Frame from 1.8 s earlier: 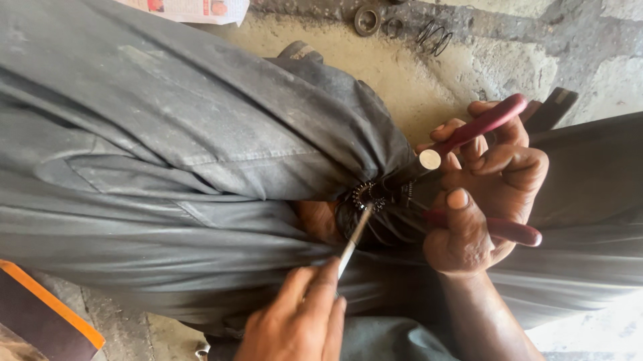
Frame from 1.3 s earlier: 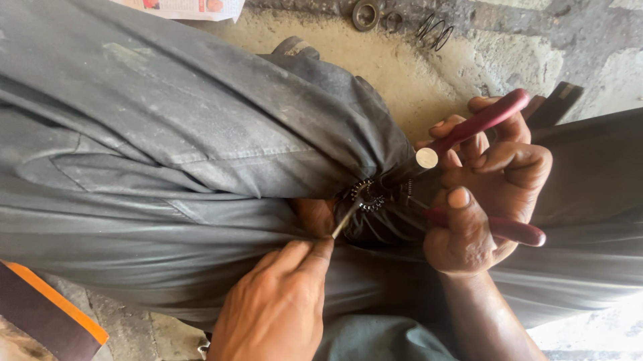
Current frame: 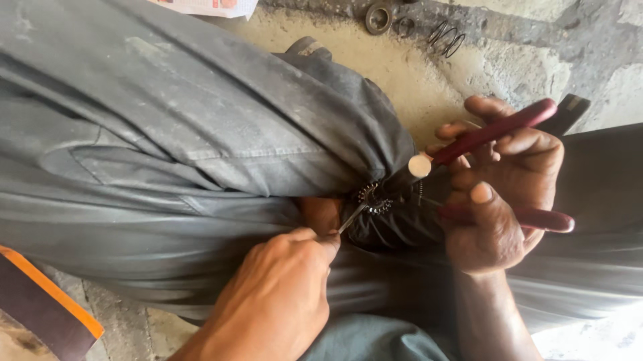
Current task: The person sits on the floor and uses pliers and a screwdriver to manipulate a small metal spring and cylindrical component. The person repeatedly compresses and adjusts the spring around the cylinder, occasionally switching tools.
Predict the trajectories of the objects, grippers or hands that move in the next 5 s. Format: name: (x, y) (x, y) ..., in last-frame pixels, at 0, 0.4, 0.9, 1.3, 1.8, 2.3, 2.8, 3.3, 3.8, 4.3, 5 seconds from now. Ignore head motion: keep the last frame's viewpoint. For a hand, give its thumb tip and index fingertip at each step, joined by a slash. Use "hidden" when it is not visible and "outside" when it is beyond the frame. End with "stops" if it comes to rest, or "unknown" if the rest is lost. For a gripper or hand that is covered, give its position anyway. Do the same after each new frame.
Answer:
red-handled circlip pliers: (457, 148) (464, 144) (473, 150) (476, 154) (479, 159) (479, 155) (475, 146) (444, 133) (470, 175) (479, 165) (482, 141)
flat screwdriver with green handle: (340, 231) (342, 232) (302, 209) (407, 70) (376, 163) (406, 186) (404, 189) (418, 191) (425, 177) (412, 187) (416, 191)
steel shaft with gear: (397, 183) (399, 149) (399, 149) (398, 188) (401, 171) (419, 197) (432, 201) (444, 205) (443, 192) (428, 194) (439, 196)
left hand: (317, 267)/(326, 254) (325, 273)/(332, 247) (322, 234)/(310, 173) (419, 98)/(399, 94) (413, 190)/(402, 162) (437, 220)/(415, 184) (443, 221)/(420, 187) (450, 224)/(425, 188) (446, 205)/(434, 170) (438, 214)/(422, 174) (440, 218)/(426, 181)
right hand: (484, 187)/(507, 152) (494, 179)/(514, 122) (489, 208)/(516, 132) (494, 216)/(518, 138) (523, 215)/(531, 140) (529, 208)/(529, 132) (514, 189)/(515, 121) (484, 131)/(477, 81) (463, 229)/(517, 170) (521, 218)/(550, 139) (518, 186)/(540, 114)

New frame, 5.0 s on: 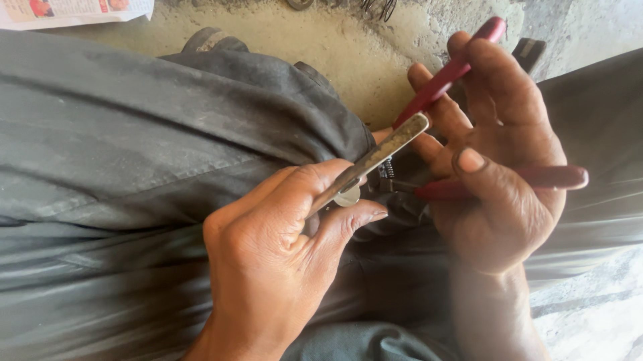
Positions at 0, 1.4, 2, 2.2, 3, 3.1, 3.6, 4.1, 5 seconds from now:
red-handled circlip pliers: (416, 106) (389, 105) (400, 124) (429, 123) (395, 106) (388, 102) (389, 130) (401, 111) (388, 131)
flat screwdriver with green handle: (344, 183) (350, 186) (355, 177) (346, 175) (356, 172) (356, 173) (354, 175) (365, 181) (360, 171)
steel shaft with gear: (346, 196) (351, 201) (359, 192) (352, 190) (359, 188) (359, 189) (361, 186) (367, 193) (370, 179)
left hand: (379, 208)/(351, 169) (384, 211)/(355, 170) (382, 208)/(357, 166) (380, 202)/(354, 162) (386, 202)/(360, 161) (389, 203)/(362, 162) (381, 195)/(362, 158) (393, 204)/(367, 167) (381, 197)/(365, 159)
right hand: (460, 153)/(478, 59) (415, 122)/(446, 45) (427, 184)/(521, 51) (449, 189)/(539, 64) (445, 121)/(480, 23) (437, 113)/(468, 16) (407, 192)/(444, 99) (450, 119)/(466, 55) (401, 210)/(471, 89)

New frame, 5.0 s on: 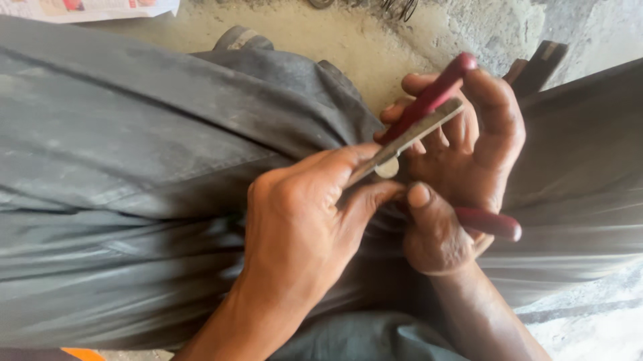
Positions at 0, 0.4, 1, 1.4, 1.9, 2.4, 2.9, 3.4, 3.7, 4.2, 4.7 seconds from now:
red-handled circlip pliers: (404, 123) (395, 132) (394, 127) (393, 131) (388, 124) (385, 129) (379, 128) (377, 122) (376, 123) (378, 123) (366, 118)
flat screwdriver with green handle: (376, 160) (359, 237) (345, 298) (328, 270) (327, 243) (341, 247) (322, 249) (317, 241) (313, 226) (322, 239) (316, 230)
steel shaft with gear: (385, 168) (364, 182) (363, 177) (363, 181) (353, 182) (348, 187) (349, 190) (347, 184) (343, 185) (336, 191) (331, 183)
left hand: (395, 186)/(381, 149) (317, 277)/(298, 214) (352, 333)/(333, 274) (338, 299)/(322, 251) (322, 290)/(311, 263) (348, 304)/(330, 257) (326, 293)/(315, 246) (315, 286)/(306, 251) (293, 268)/(293, 259) (319, 270)/(316, 254) (317, 257)/(311, 244)
right hand: (415, 194)/(482, 87) (418, 188)/(489, 76) (421, 184)/(485, 73) (419, 185)/(482, 72) (409, 183)/(478, 65) (407, 179)/(473, 60) (408, 176)/(468, 58) (405, 175)/(464, 53) (407, 169)/(459, 49) (407, 158)/(459, 42) (399, 151)/(450, 33)

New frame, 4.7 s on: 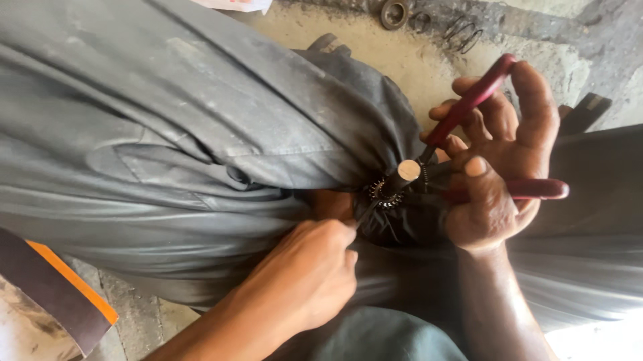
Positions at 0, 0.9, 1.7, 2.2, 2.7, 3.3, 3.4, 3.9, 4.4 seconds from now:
red-handled circlip pliers: (440, 133) (444, 120) (435, 136) (425, 134) (430, 132) (433, 128) (438, 129) (431, 132) (428, 132)
flat screwdriver with green handle: (357, 226) (356, 233) (354, 226) (359, 225) (371, 235) (374, 235) (377, 236) (366, 235) (371, 234)
left hand: (356, 249)/(348, 238) (331, 282)/(340, 233) (345, 261)/(346, 246) (351, 275)/(349, 263) (371, 281)/(363, 242) (372, 296)/(364, 233) (371, 295)/(365, 235) (370, 274)/(357, 240) (367, 275)/(361, 243)
right hand: (473, 163)/(523, 80) (495, 123)/(527, 56) (459, 166)/(502, 120) (448, 163)/(486, 124) (453, 159)/(489, 120) (463, 155)/(496, 118) (463, 159)/(496, 120) (454, 161)/(487, 129) (452, 160)/(485, 129)

